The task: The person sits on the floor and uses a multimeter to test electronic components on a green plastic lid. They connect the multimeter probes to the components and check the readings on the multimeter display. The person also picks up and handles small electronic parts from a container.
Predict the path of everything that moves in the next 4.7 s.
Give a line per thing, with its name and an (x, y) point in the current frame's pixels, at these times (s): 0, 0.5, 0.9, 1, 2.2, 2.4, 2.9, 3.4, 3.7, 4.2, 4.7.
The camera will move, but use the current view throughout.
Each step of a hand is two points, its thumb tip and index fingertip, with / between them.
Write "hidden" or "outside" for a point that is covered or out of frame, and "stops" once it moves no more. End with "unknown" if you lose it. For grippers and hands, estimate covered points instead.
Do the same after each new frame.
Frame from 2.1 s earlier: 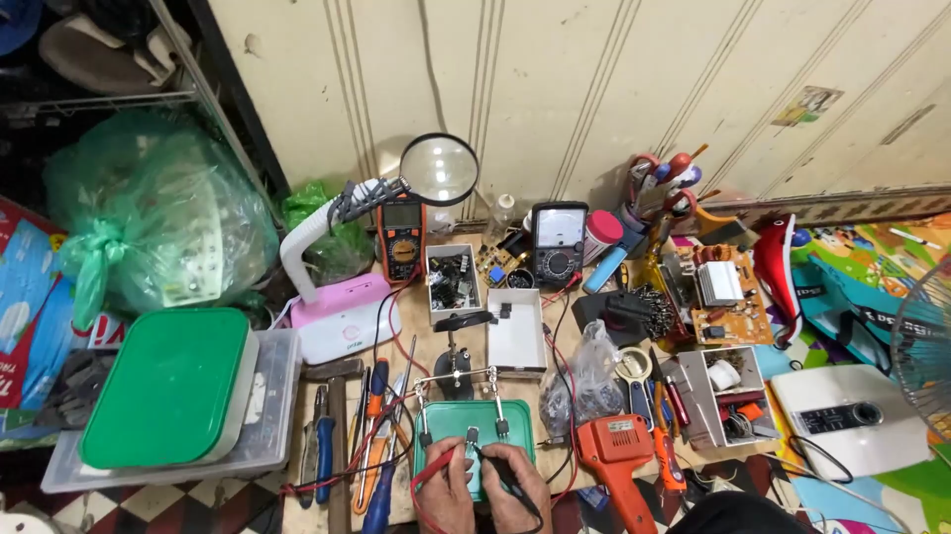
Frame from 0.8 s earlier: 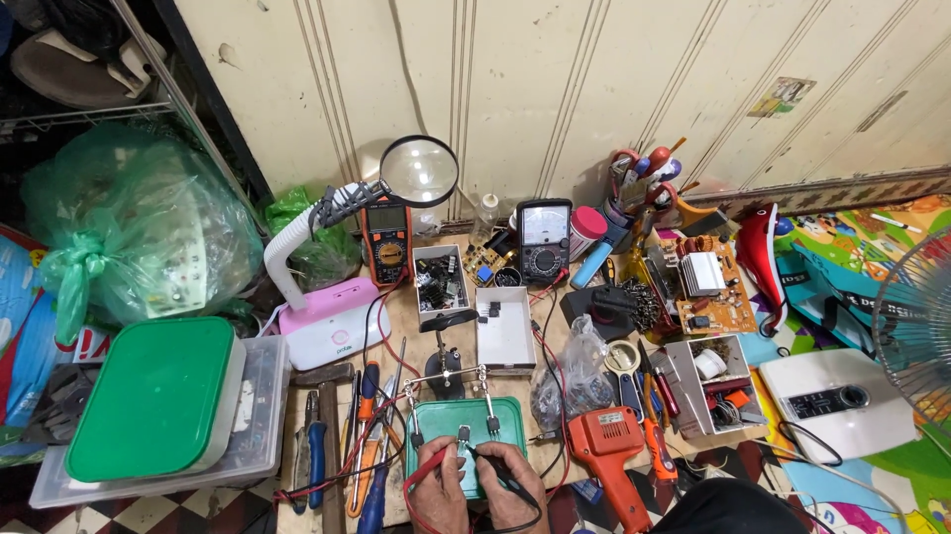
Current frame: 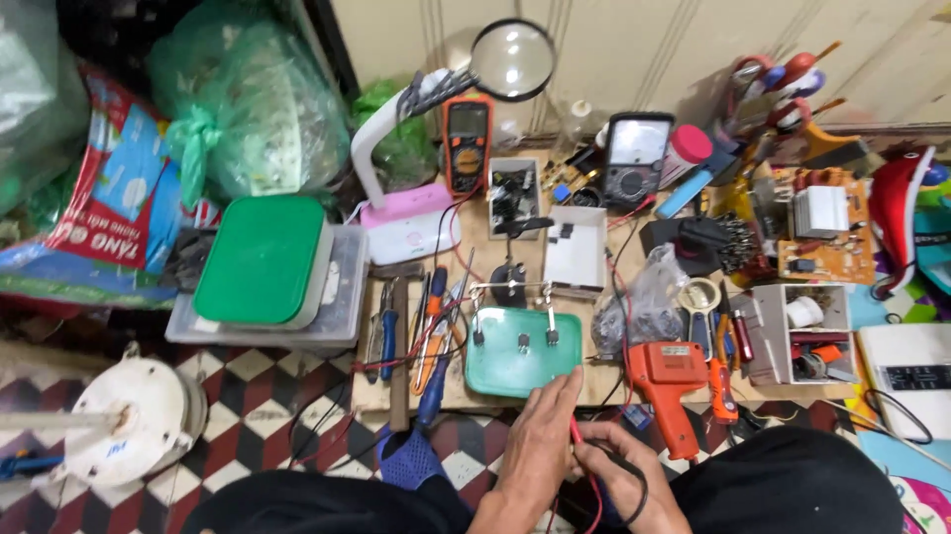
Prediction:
red multimeter probe: (576, 435) (536, 443) hidden hidden hidden (547, 489) stops
black multimeter probe: (612, 458) (539, 450) hidden hidden hidden hidden hidden hidden hidden hidden hidden
black three-legged transistor: (523, 340) (523, 340) (519, 341) (522, 341) (526, 346) (533, 346) (534, 363) (539, 369) (540, 369) hidden hidden
black three-legged transistor: (606, 252) (606, 252) (606, 252) (606, 252) (620, 252) (615, 290) (565, 362) (549, 366) (546, 371) (558, 318) (558, 299)
left hand: (567, 447)/(578, 368) (526, 345)/(515, 332) (524, 352)/(513, 336) (524, 350)/(516, 335) (524, 351)/(524, 333) (534, 359)/(532, 333) (537, 382)/(533, 341) (540, 387)/(536, 353) (538, 382)/(537, 354) (554, 350)/(551, 310) (525, 359)/(511, 328)
right hand: (579, 441)/(569, 435) (559, 459)/(560, 448) (609, 395)/(593, 383) (627, 284)/(610, 291) (624, 254)/(623, 244) (620, 293)/(614, 281) (573, 363)/(567, 347) (556, 366)/(555, 352) (549, 370)/(543, 365) (559, 324)/(559, 315) (560, 271)/(556, 270)

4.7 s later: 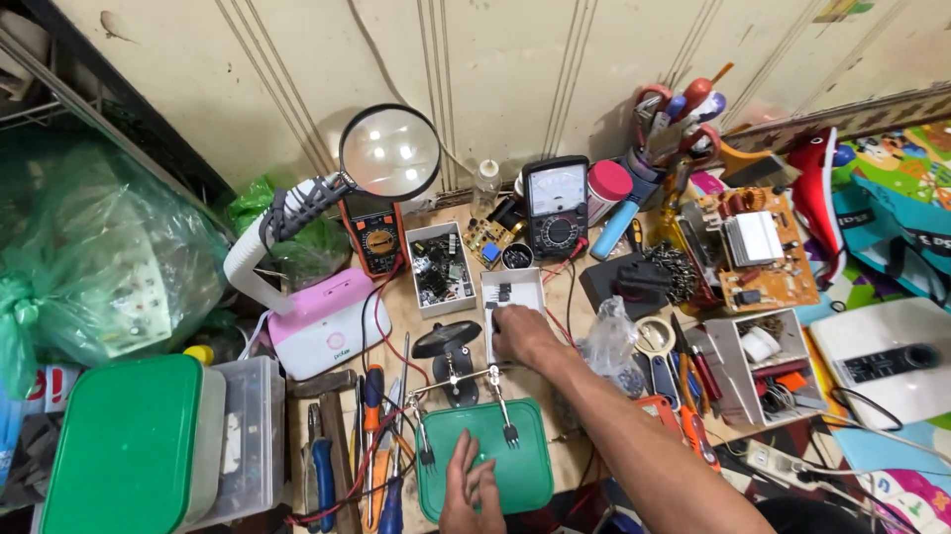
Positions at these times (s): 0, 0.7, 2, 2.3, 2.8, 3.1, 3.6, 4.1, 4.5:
black three-legged transistor: (508, 384) (505, 343) stops
black transistor with metal back: (504, 291) hidden hidden hidden (523, 314) (479, 488) (493, 475) stops
left hand: (484, 470)/(462, 430) (484, 460)/(477, 431) (482, 473)/(482, 436) (483, 472)/(483, 436) (479, 474)/(480, 446) (459, 505)/(480, 478) (467, 507)/(460, 485) (476, 512)/(461, 474) (476, 510)/(463, 479)
right hand: (505, 343)/(501, 342) (525, 308)/(508, 291) (507, 312)/(507, 306) (511, 310)/(509, 310) (517, 335)/(517, 317) (472, 526)/(466, 507) (489, 511)/(488, 494) (545, 518)/(539, 515) (537, 521)/(532, 515)

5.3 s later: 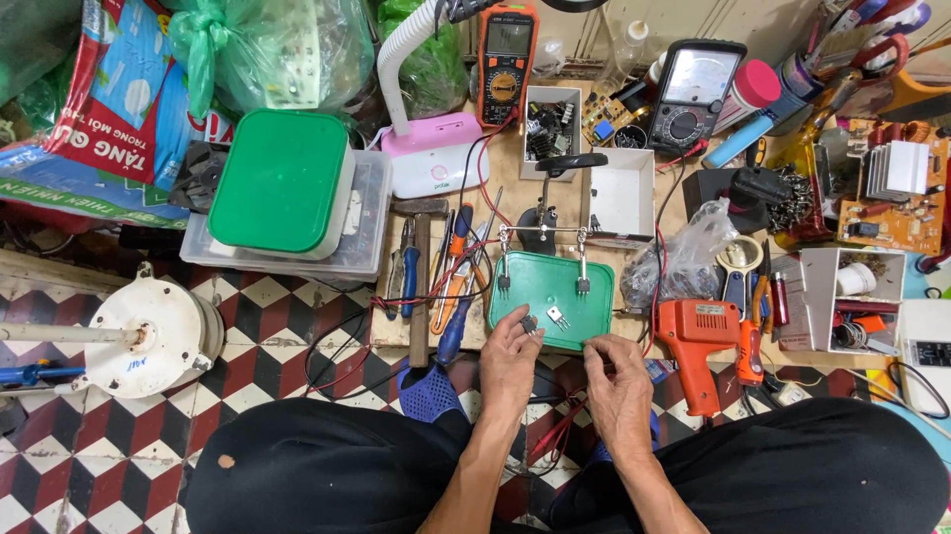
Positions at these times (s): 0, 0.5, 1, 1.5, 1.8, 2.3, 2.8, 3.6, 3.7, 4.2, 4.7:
black three-legged transistor: (529, 323) (529, 323) (573, 328) (636, 172) (628, 167) hidden hidden hidden hidden hidden hidden
black transistor with metal back: (556, 314) (556, 314) (556, 314) (556, 314) (556, 314) (538, 326) (536, 320) (533, 309) (527, 307) (493, 305) (485, 319)
left hand: (535, 339)/(528, 307) (539, 334)/(526, 306) (561, 350)/(579, 308) (554, 328)/(536, 299) (555, 327)/(535, 303) (545, 341)/(534, 318) (554, 314)/(547, 310) (528, 312)/(525, 299) (529, 319)/(520, 298) (493, 315)/(487, 295) (488, 328)/(478, 305)
right hand: (590, 352)/(584, 346) (589, 351)/(582, 347) (573, 334)/(575, 324) (641, 175)/(628, 180) (633, 167)/(625, 181) (594, 101)/(585, 116) (605, 209)/(604, 212) (609, 207)/(607, 217) (619, 187)/(616, 184) (548, 414)/(546, 397) (515, 418)/(506, 412)

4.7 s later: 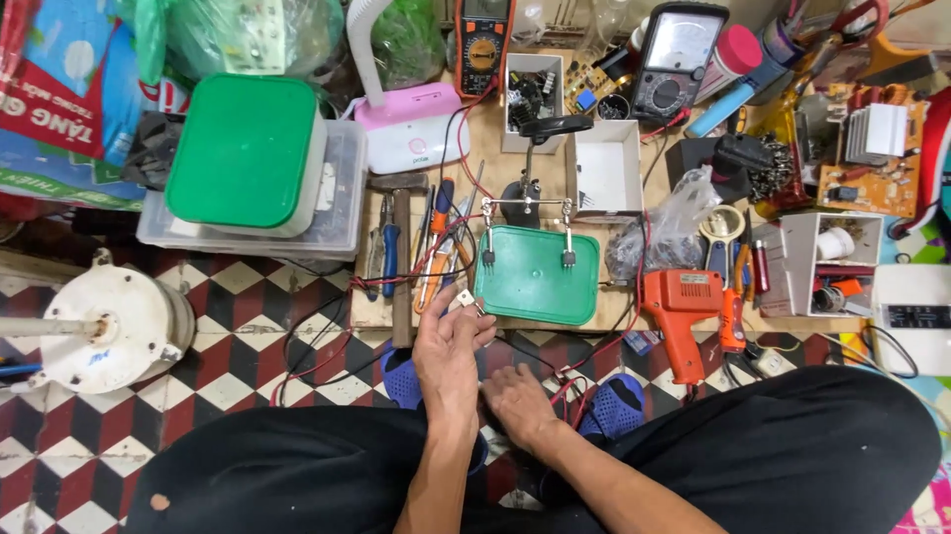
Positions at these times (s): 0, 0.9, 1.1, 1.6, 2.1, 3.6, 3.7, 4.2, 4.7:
red multimeter probe: hidden (536, 393) (545, 400) (564, 422) (580, 362) (528, 334) (511, 329) (443, 312) (448, 315)
black multimeter probe: hidden hidden (542, 416) (583, 432) (625, 443) (660, 372) (637, 383) (659, 351) (606, 308)
black transistor with metal back: (465, 300) (511, 300) (513, 293) (527, 282) stops
left hand: (469, 308)/(458, 285) (518, 312)/(508, 283) (512, 306)/(499, 279) (528, 303)/(529, 296) (564, 374)/(588, 323) (528, 319)/(515, 296) (518, 312)/(506, 284) (452, 302)/(456, 290) (474, 295)/(485, 290)
right hand: (500, 401)/(491, 395) (529, 412)/(540, 400) (541, 425)/(552, 417) (554, 391)/(543, 360) (594, 349)/(589, 367) (605, 387)/(580, 386) (611, 386)/(599, 403) (666, 380)/(643, 339) (606, 331)/(606, 305)

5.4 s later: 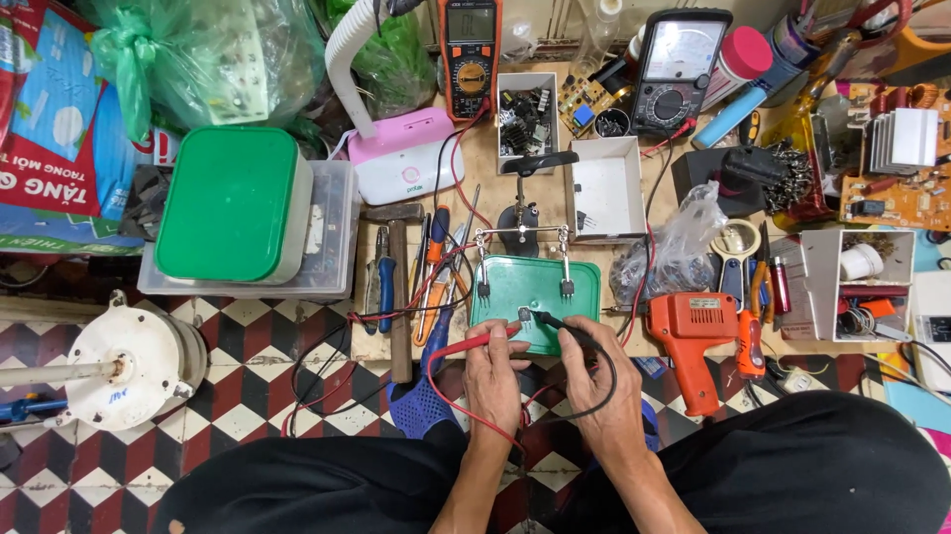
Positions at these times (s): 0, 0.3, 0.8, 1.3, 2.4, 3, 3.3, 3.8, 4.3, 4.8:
red multimeter probe: (475, 341) (473, 339) (479, 334) (481, 335) (480, 337) (443, 347) (442, 348) (445, 348) (454, 354) (423, 348)
black multimeter probe: (563, 328) (569, 333) (578, 351) (602, 335) (608, 333) (565, 341) (573, 347) (573, 355) (571, 344) (548, 334)
left hand: (494, 328)/(505, 326) (490, 327)/(501, 321) (494, 321)/(505, 318) (494, 322)/(505, 317) (493, 323)/(503, 318) (455, 332)/(467, 322) (457, 333)/(469, 323) (459, 333)/(473, 324) (476, 338)/(486, 331) (445, 324)/(452, 315)
right hand: (564, 340)/(563, 324) (570, 344)/(573, 331) (554, 339)/(559, 339) (584, 327)/(582, 311) (590, 321)/(586, 307) (538, 335)/(542, 318) (545, 337)/(543, 328) (538, 345)/(539, 332) (541, 334)/(540, 328) (511, 322)/(513, 311)

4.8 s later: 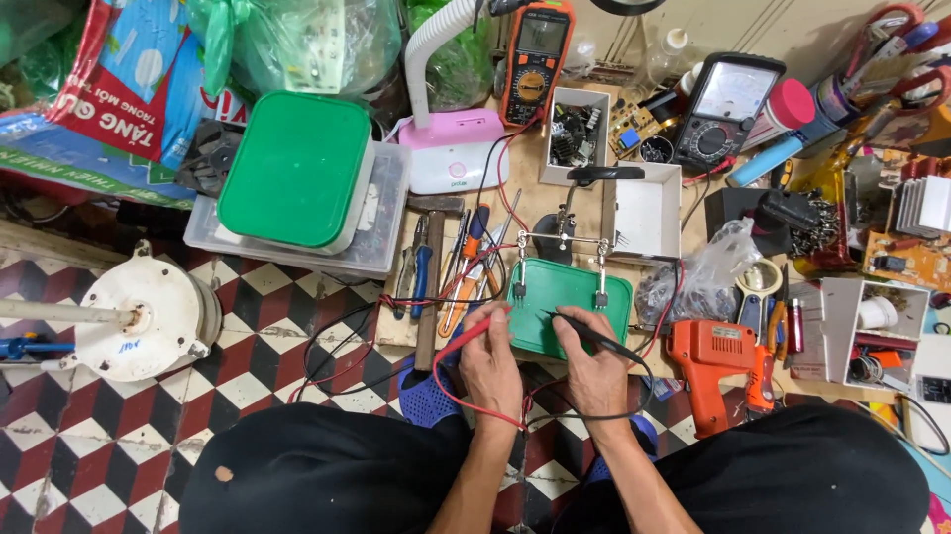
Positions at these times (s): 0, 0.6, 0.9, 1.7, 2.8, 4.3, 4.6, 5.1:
red multimeter probe: (470, 334) (474, 321) (474, 319) (473, 316) (476, 314) (509, 343) stops
black multimeter probe: (593, 335) (581, 322) (582, 323) (578, 323) (578, 321) (610, 356) stops
left hand: (496, 313)/(499, 307) (495, 306)/(499, 304) (497, 306)/(501, 301) (492, 306)/(503, 304) (494, 306)/(503, 304) (534, 333)/(538, 325) stops
right hand: (558, 319)/(561, 310) (547, 311)/(551, 300) (546, 314)/(550, 303) (545, 314)/(543, 309) (542, 314)/(540, 307) (578, 344)/(579, 334) stops

